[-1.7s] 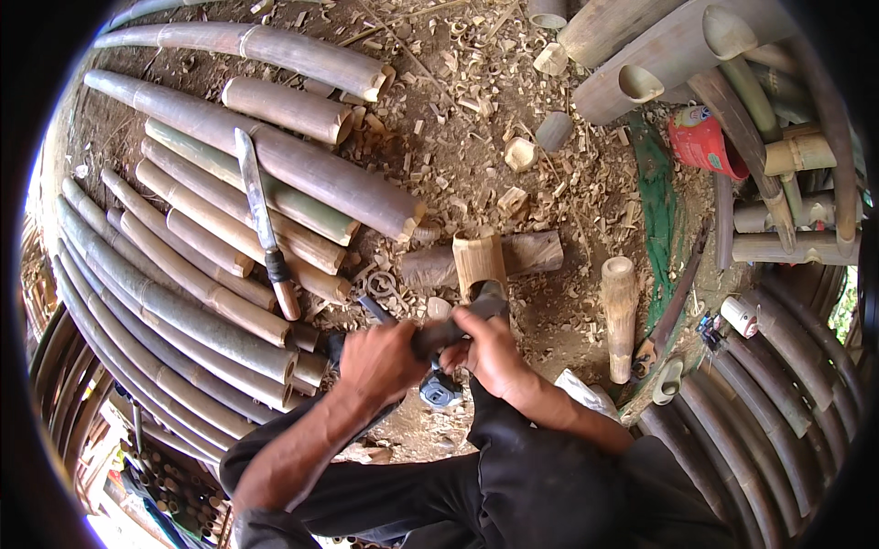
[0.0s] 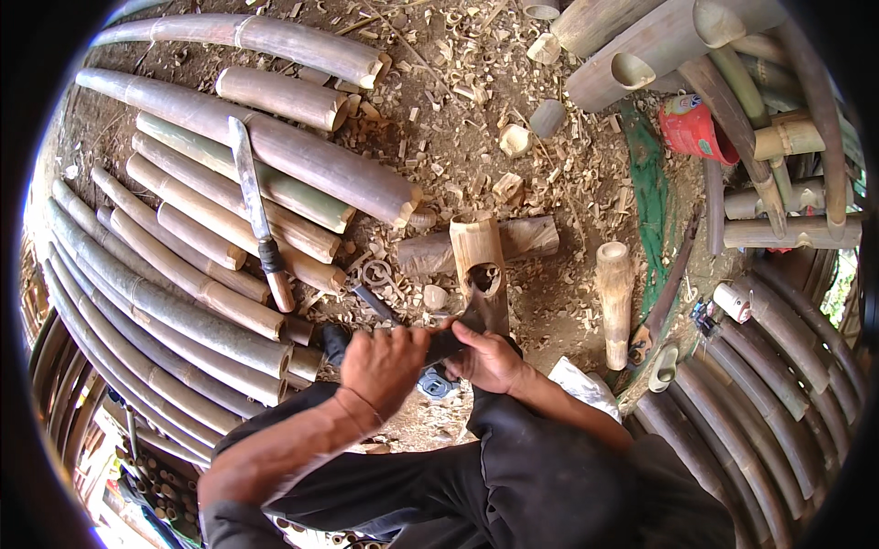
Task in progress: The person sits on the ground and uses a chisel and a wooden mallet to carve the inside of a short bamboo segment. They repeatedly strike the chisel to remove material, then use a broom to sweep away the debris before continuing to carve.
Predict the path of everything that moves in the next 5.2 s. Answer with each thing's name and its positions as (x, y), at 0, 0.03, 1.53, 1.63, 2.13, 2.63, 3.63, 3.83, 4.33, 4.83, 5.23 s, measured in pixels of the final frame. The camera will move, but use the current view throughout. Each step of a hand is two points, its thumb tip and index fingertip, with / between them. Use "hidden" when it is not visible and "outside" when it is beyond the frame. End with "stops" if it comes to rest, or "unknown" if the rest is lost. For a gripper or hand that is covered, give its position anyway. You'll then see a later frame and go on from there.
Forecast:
dark-handled curved carving knife: (442, 342) (442, 340) (500, 332) (480, 340) (448, 292) (458, 341) (535, 265) (529, 297) (526, 244) (529, 336) (534, 325)
left hand: (412, 353)/(415, 335) (408, 350)/(413, 332) (508, 381)/(484, 341) (487, 378)/(468, 341) (422, 298)/(415, 293) (439, 370)/(428, 363) (492, 272)/(511, 266) (516, 283)/(524, 296) (466, 275)/(496, 260) (516, 307)/(536, 310) (515, 305)/(538, 303)
right hand: (465, 321)/(448, 322) (462, 324)/(445, 324) (491, 318)/(491, 336) (472, 323)/(473, 346) (481, 281)/(463, 278) (471, 324)/(458, 322) (520, 297)/(509, 275) (534, 308)/(529, 288) (497, 288)/(502, 282) (550, 351)/(539, 317) (543, 339)/(540, 310)

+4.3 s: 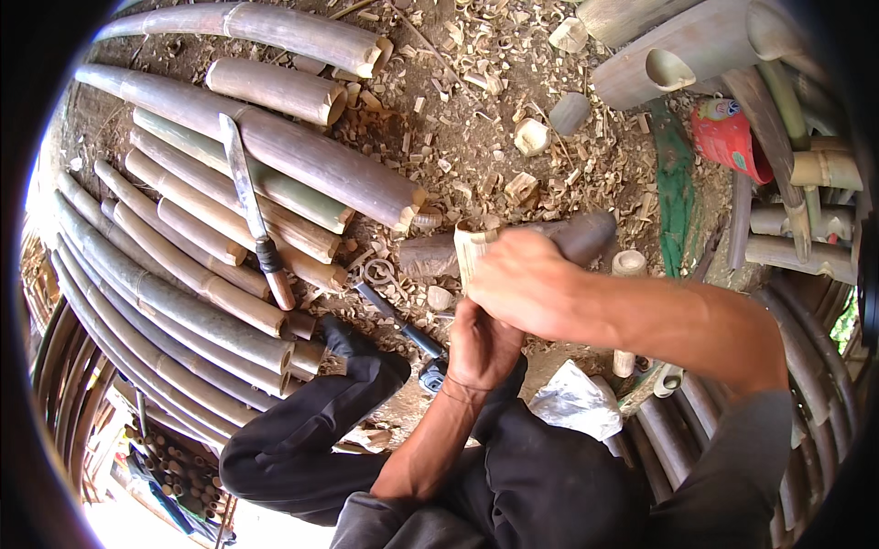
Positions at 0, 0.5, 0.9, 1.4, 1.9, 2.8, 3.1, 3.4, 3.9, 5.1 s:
dark-handled curved carving knife: (538, 255) (534, 351) (540, 339) (505, 337) (540, 336) (533, 332) (495, 351) (487, 346) (528, 312) (480, 354)
left hand: (471, 284)/(505, 269) (522, 320)/(544, 321) (521, 316)/(546, 313) (502, 319)/(510, 349) (521, 311)/(548, 308) (515, 310)/(536, 322) (496, 328)/(488, 364) (489, 323)/(473, 344) (527, 295)/(523, 322) (464, 399)/(454, 359)
right hand: (503, 302)/(509, 296) (553, 368)/(546, 332) (548, 356)/(548, 325) (511, 360)/(517, 334) (549, 352)/(547, 316) (547, 349)/(543, 328) (492, 378)/(499, 341) (472, 369)/(485, 335) (533, 333)/(535, 301) (477, 338)/(468, 356)

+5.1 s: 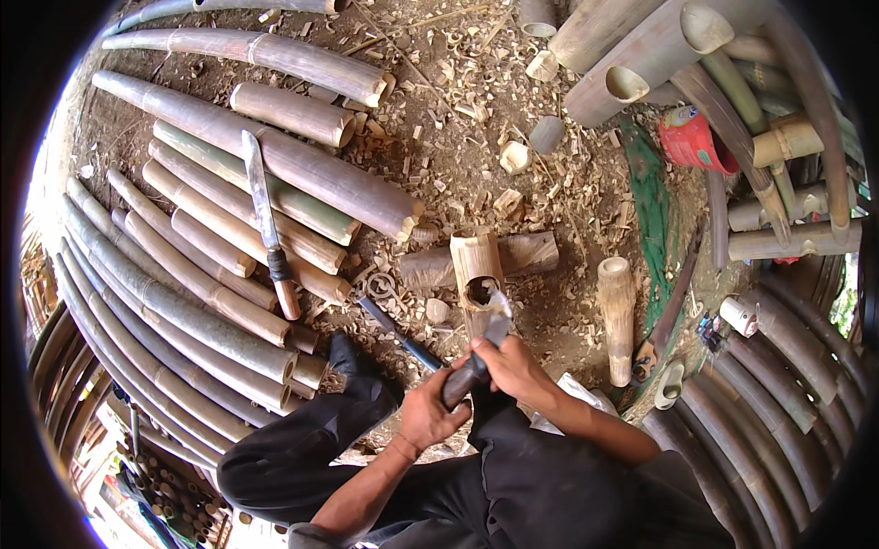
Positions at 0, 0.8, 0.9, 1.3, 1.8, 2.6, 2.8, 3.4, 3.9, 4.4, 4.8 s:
dark-handled curved carving knife: (479, 358) (471, 311) (471, 306) (464, 355) (441, 342) (437, 345) (486, 358) (445, 354) (445, 350) (503, 342) (438, 327)
left hand: (465, 404)/(454, 366) (454, 294)/(447, 293) (437, 301)/(434, 297) (443, 388)/(441, 366) (399, 356)/(406, 338) (401, 363)/(410, 346) (463, 398)/(459, 376) (412, 369)/(414, 354) (411, 372)/(414, 353) (515, 395)/(493, 362) (424, 351)/(412, 341)
right hand: (475, 339)/(468, 359) (503, 290)/(484, 286) (491, 298)/(470, 293) (468, 341)/(461, 346) (463, 331)/(444, 331) (460, 330)/(444, 334) (480, 346)/(478, 357) (468, 338)/(453, 340) (470, 335)/(452, 338) (493, 326)/(495, 351) (440, 311)/(432, 329)

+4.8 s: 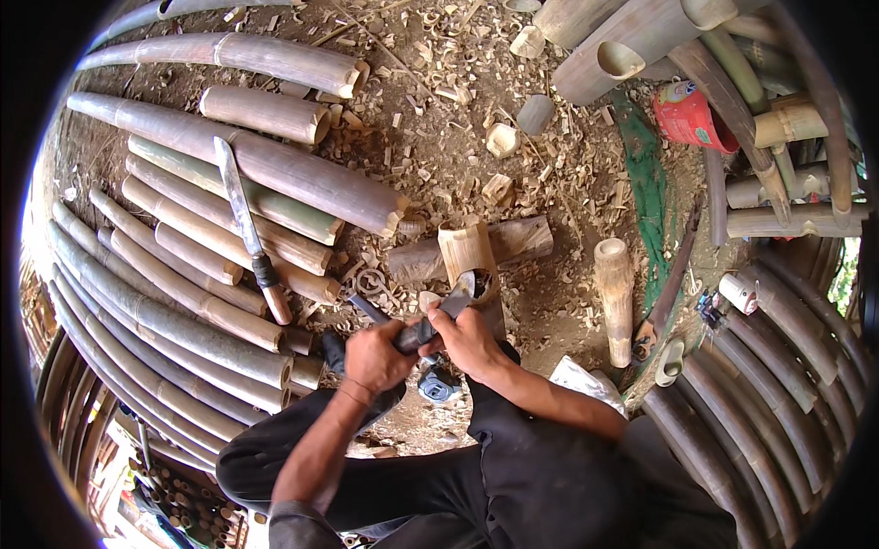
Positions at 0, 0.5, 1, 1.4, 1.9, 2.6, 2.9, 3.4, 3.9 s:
dark-handled curved carving knife: (431, 323) (460, 263) (529, 335) (515, 298) (522, 242) (485, 341) (520, 327) (513, 332) (532, 326)
left hand: (419, 347)/(406, 338) (435, 264)/(427, 271) (526, 337)/(505, 336) (510, 283)/(529, 289) (473, 271)/(497, 262) (486, 314)/(482, 339) (508, 306)/(528, 305) (502, 311)/(514, 327) (514, 304)/(538, 300)
right hand: (432, 307)/(425, 325) (496, 274)/(473, 270) (520, 344)/(518, 318) (535, 315)/(531, 291) (507, 279)/(510, 276) (492, 362)/(496, 324) (539, 342)/(528, 312) (521, 350)/(518, 328) (548, 336)/(541, 306)

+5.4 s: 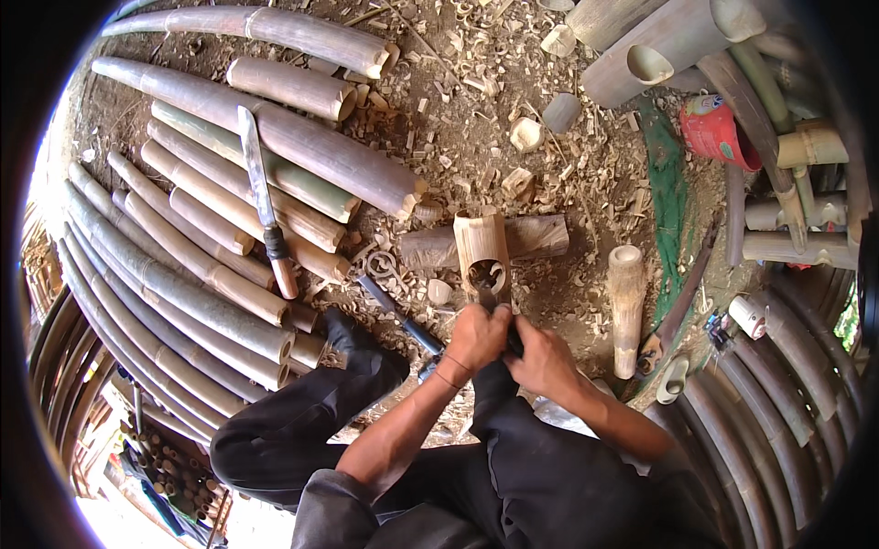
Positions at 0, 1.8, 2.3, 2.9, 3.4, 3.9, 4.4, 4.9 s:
dark-handled curved carving knife: (505, 327) (446, 294) (444, 296) (497, 341) (441, 333) (468, 355) (484, 346) (483, 342)
left hand: (509, 303)/(505, 322) (406, 318)/(399, 300) (408, 300)/(405, 292) (493, 389)/(479, 361) (404, 343)/(406, 329) (431, 365)/(435, 352) (469, 390)/(462, 359) (482, 382)/(470, 341)
right hand: (511, 355)/(515, 316) (465, 280)/(442, 289) (483, 293)/(458, 290) (493, 322)/(491, 335) (464, 321)/(445, 322) (481, 338)/(468, 337) (487, 322)/(478, 339) (477, 319)/(481, 345)

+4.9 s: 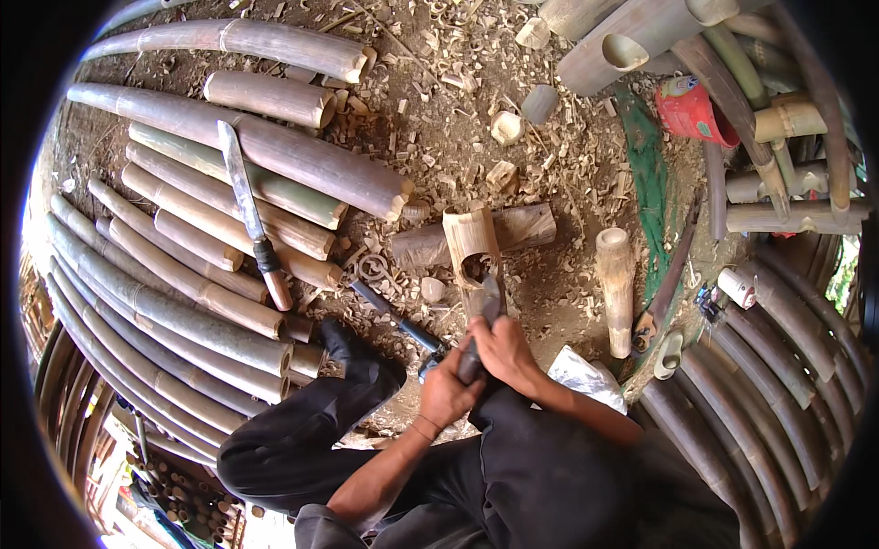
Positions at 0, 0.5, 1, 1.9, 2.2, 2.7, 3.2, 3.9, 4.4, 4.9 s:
dark-handled curved carving knife: (478, 334) (448, 274) (459, 337) (558, 396) stops
blue-handled chisel: (396, 317) (396, 317) (396, 317) (402, 308) (414, 329) (430, 319) (431, 319) (447, 329) (430, 378) (457, 350)
wooden club mallet: (615, 288) (615, 288) (615, 288) (618, 270) (647, 294) (718, 356) (224, 438) (420, 340) (672, 310) (664, 308)
left hand: (481, 373)/(465, 334) (411, 273)/(408, 275) (459, 371)/(431, 356) (421, 287)/(410, 272) (392, 269)/(388, 260) (387, 272)/(391, 260) (453, 266)/(423, 238) (469, 276)/(456, 261) (388, 303)/(396, 304) (432, 269)/(449, 276)
right hand: (470, 312)/(476, 337) (481, 268)/(459, 261) (480, 317)/(463, 313) (606, 317)/(639, 297) (627, 341)/(647, 303) (659, 460)/(722, 320) (499, 381)/(351, 508) (545, 386)/(546, 297) (647, 407)/(713, 288) (641, 412)/(712, 286)

